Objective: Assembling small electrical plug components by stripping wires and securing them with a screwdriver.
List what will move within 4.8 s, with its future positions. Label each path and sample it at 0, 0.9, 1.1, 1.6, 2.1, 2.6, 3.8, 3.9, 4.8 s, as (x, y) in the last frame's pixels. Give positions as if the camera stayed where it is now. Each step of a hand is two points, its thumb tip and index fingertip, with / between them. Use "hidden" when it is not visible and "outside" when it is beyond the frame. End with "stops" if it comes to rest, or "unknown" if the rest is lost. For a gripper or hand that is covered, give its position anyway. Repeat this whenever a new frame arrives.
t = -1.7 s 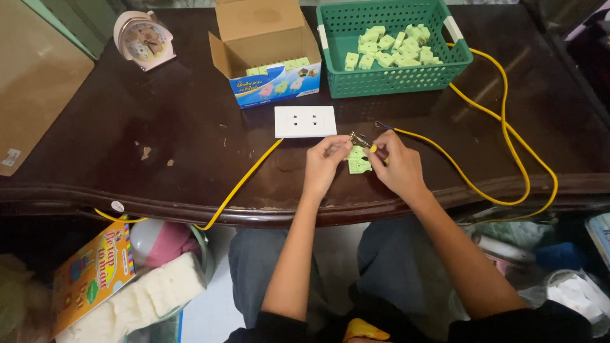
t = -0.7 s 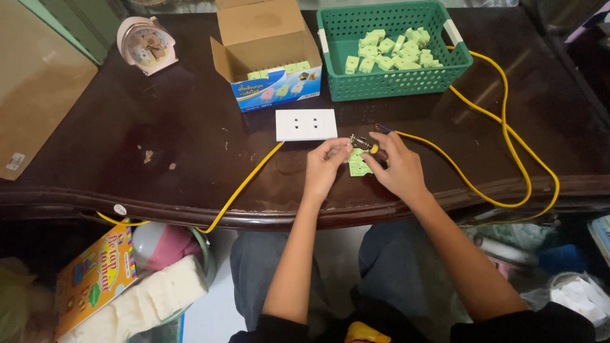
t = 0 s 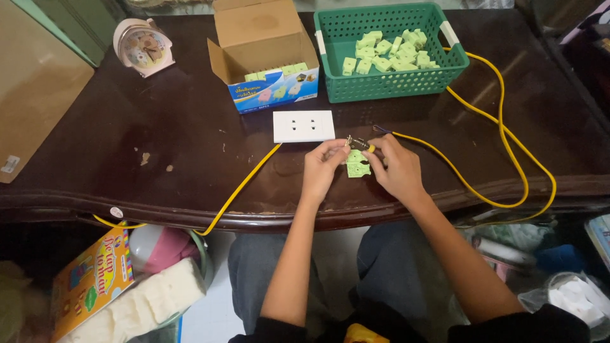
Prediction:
brass plug pin: (348, 141) (350, 141) (349, 141) (350, 141) (349, 141) (349, 143) (352, 166) stops
left hand: (349, 149)/(348, 142) (350, 151)/(350, 144) (349, 150)/(348, 142) (350, 151)/(350, 144) (349, 151)/(349, 143) (349, 151)/(349, 144) (349, 168)/(353, 164) (348, 169)/(352, 166) (331, 161)/(335, 156)

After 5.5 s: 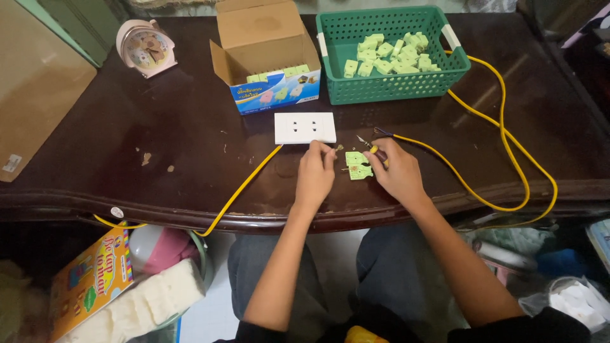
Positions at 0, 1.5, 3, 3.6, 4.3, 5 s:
brass plug pin: (338, 149) (348, 141) stops
left hand: (332, 152)/(330, 156) (346, 151)/(344, 142) (350, 154)/(348, 147) stops

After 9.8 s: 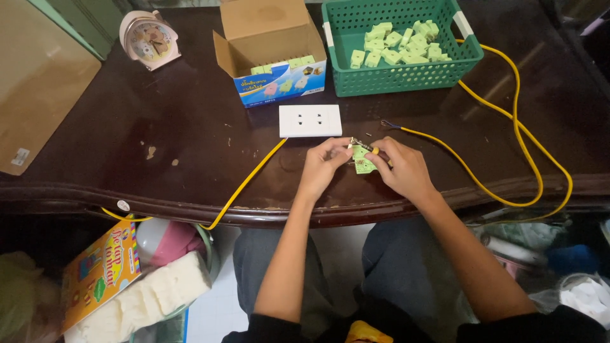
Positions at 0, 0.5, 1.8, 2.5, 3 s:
small yellow and black screwdriver: (375, 151) (375, 152) (375, 151) (387, 142) (395, 138)
brass plug pin: (351, 143) (352, 144) (353, 145) (358, 146) (357, 165)
left hand: (353, 153)/(353, 142) (353, 154)/(354, 144) (351, 154)/(352, 144) (354, 153)/(354, 145) (354, 170)/(358, 170)
right hand: (367, 156)/(373, 146) (369, 157)/(377, 148) (371, 152)/(375, 152) (379, 142)/(386, 141) (387, 139)/(399, 141)

